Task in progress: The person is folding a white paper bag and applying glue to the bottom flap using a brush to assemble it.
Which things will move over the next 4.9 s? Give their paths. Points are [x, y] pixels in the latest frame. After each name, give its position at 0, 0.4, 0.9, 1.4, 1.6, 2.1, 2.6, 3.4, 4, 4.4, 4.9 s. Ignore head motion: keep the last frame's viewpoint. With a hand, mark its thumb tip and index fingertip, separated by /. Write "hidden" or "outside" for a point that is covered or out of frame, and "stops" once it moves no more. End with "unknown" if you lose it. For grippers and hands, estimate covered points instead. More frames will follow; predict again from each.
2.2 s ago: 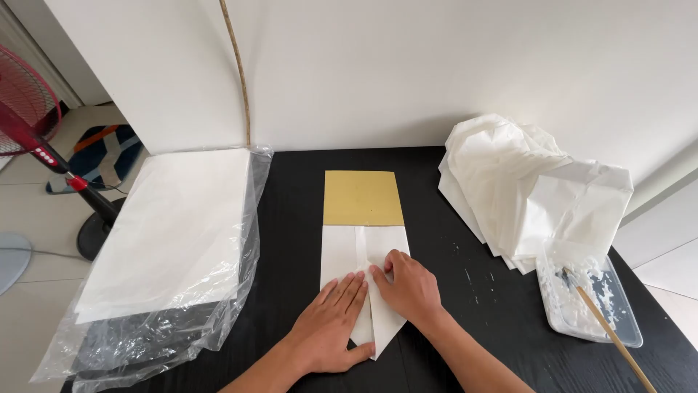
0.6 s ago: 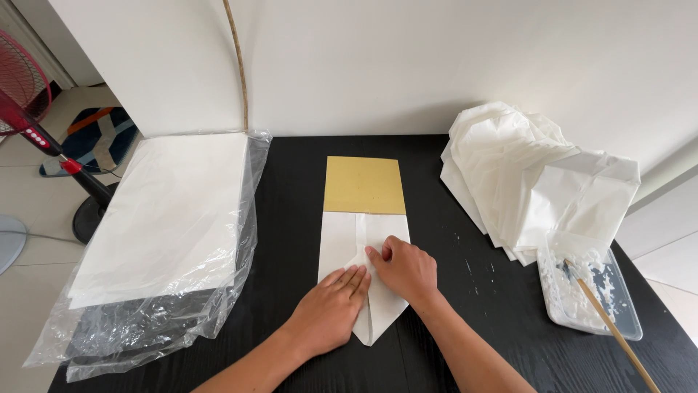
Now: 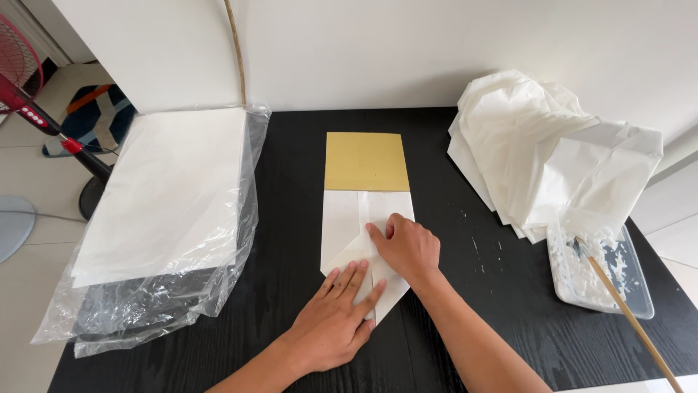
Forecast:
left hand: [375, 320]/[384, 282] [381, 350]/[382, 307] [391, 339]/[371, 330] [356, 252]/[351, 243] [353, 251]/[352, 244] [352, 260]/[356, 254] [354, 258]/[354, 258] [345, 250]/[347, 247] [347, 259]/[352, 260] [364, 275]/[362, 276] [377, 273]/[377, 267]
right hand: [371, 225]/[392, 244] [371, 226]/[393, 244] [369, 226]/[397, 240] [385, 257]/[391, 247] [383, 255]/[391, 247] [388, 262]/[386, 255] [383, 263]/[389, 255] [394, 252]/[390, 250] [395, 256]/[390, 254] [397, 264]/[393, 262] [379, 271]/[392, 259]

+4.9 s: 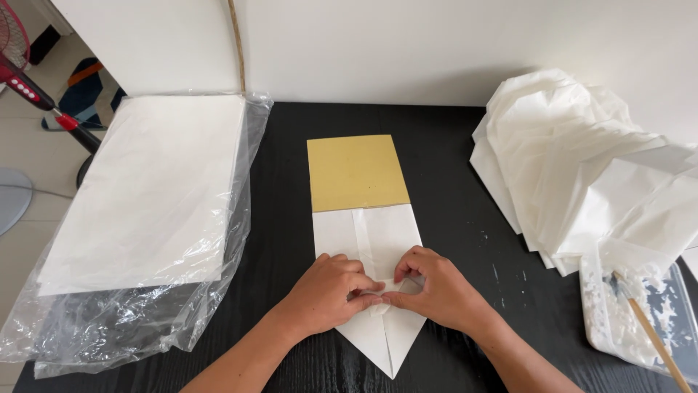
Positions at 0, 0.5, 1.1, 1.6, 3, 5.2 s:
white paper bag with yellow cardboard insert: [371, 264] [370, 264] [371, 264] [370, 265] [361, 252] [361, 250]
wooden-handled glue brush: [658, 343] [658, 343] [658, 343] [658, 343] [658, 343] outside
left hand: [382, 302]/[382, 293] [379, 304]/[382, 299] [378, 297]/[375, 279] [376, 298]/[374, 272] [348, 275]/[345, 264] [340, 279]/[344, 259]
right hand: [384, 299]/[399, 285] [399, 277]/[408, 279] [398, 289]/[405, 278] [381, 308]/[393, 282] outside outside

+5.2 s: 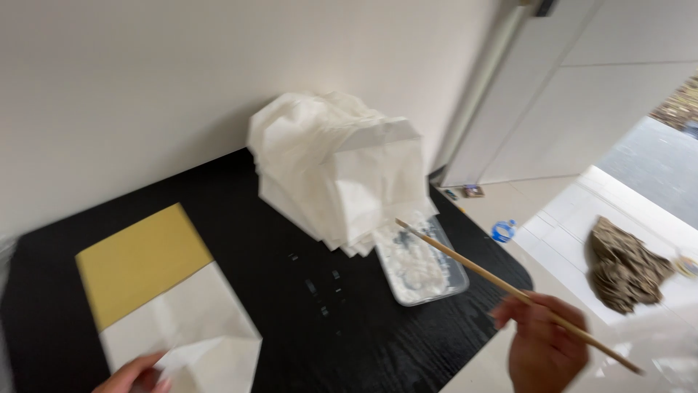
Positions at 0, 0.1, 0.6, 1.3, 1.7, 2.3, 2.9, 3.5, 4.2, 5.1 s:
white paper bag with yellow cardboard insert: [185, 336] [188, 345] [167, 359] [166, 360] [165, 362] [163, 361] [162, 361] [160, 366] stops
wooden-handled glue brush: [510, 291] [503, 310] [294, 384] [263, 387] [252, 387] [254, 382] [255, 373] [261, 329] [276, 313] [253, 310]
left hand: [168, 382]/[169, 357] [168, 387]/[173, 355] outside/[166, 354] outside/[157, 337] outside/[154, 336] outside/[148, 333] outside/[148, 332] outside/[138, 332] stops
right hand: [531, 306]/[529, 300] [530, 318]/[522, 315] [321, 378]/[313, 370] [287, 381]/[281, 375] [279, 378]/[270, 376] [278, 374]/[270, 372] [278, 369]/[270, 362] [285, 322]/[276, 322] [300, 298]/[293, 308] [275, 285]/[272, 302]

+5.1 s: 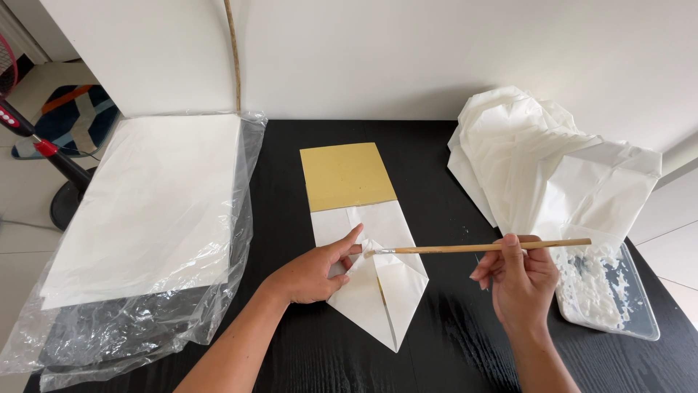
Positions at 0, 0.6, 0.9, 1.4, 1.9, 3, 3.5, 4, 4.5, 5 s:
white paper bag with yellow cardboard insert: [369, 257] [367, 255] [369, 256] [368, 254] [369, 255] [354, 246] [370, 246] [373, 248] [368, 252] [366, 251]
wooden-handled glue brush: [478, 248] [478, 245] [485, 252] [481, 246] [487, 244] outside outside [681, 340] [504, 273] [505, 273]
left hand: [347, 278]/[360, 223] [347, 279]/[355, 221] [346, 278]/[355, 220] [347, 278]/[356, 219] [350, 281]/[355, 218] [347, 276]/[334, 220] [377, 275]/[355, 222] [382, 272]/[373, 219] stops
right hand: [512, 236]/[498, 249] [515, 241]/[499, 250] [528, 239]/[512, 256] [518, 237]/[504, 251] [522, 236]/[510, 250] outside outside outside [551, 264]/[529, 275] [550, 267]/[530, 277]

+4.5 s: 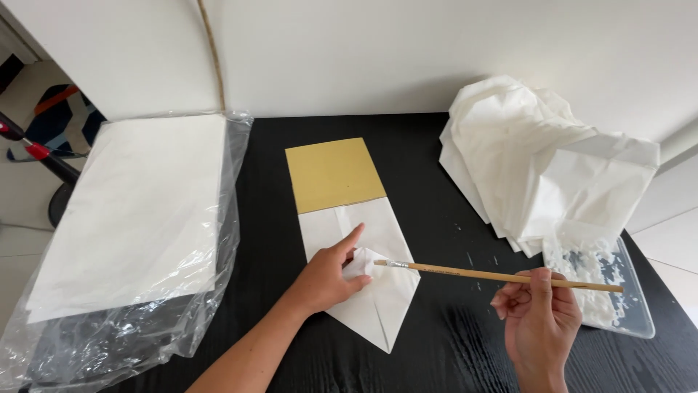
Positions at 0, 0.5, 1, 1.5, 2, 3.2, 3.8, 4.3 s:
left hand: [370, 279]/[361, 222] [370, 278]/[359, 220] [371, 278]/[355, 217] [372, 278]/[350, 211] stops
right hand: [545, 267]/[523, 279] [544, 270]/[524, 281] [543, 276]/[524, 285] [541, 279]/[523, 287] [538, 280]/[521, 289] [538, 283]/[519, 291] [534, 288]/[517, 293] [522, 281]/[505, 285]

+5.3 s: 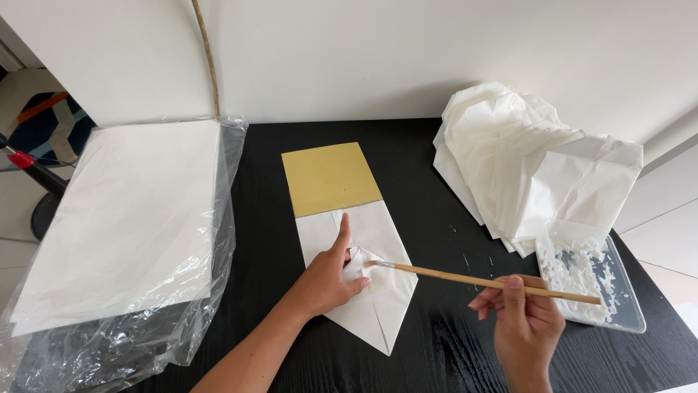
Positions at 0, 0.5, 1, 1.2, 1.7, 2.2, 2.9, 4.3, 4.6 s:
wooden-handled glue brush: [482, 283] [472, 283] [457, 284] [473, 284] [455, 285] [484, 287] [473, 290] [479, 295] [490, 294]
right hand: [511, 278]/[496, 284] [503, 278]/[489, 286] [489, 281]/[474, 289] [503, 280]/[489, 287] [486, 281]/[473, 289] [516, 283]/[500, 290] [506, 287]/[492, 292] [505, 291]/[491, 296] [521, 290]/[504, 295]

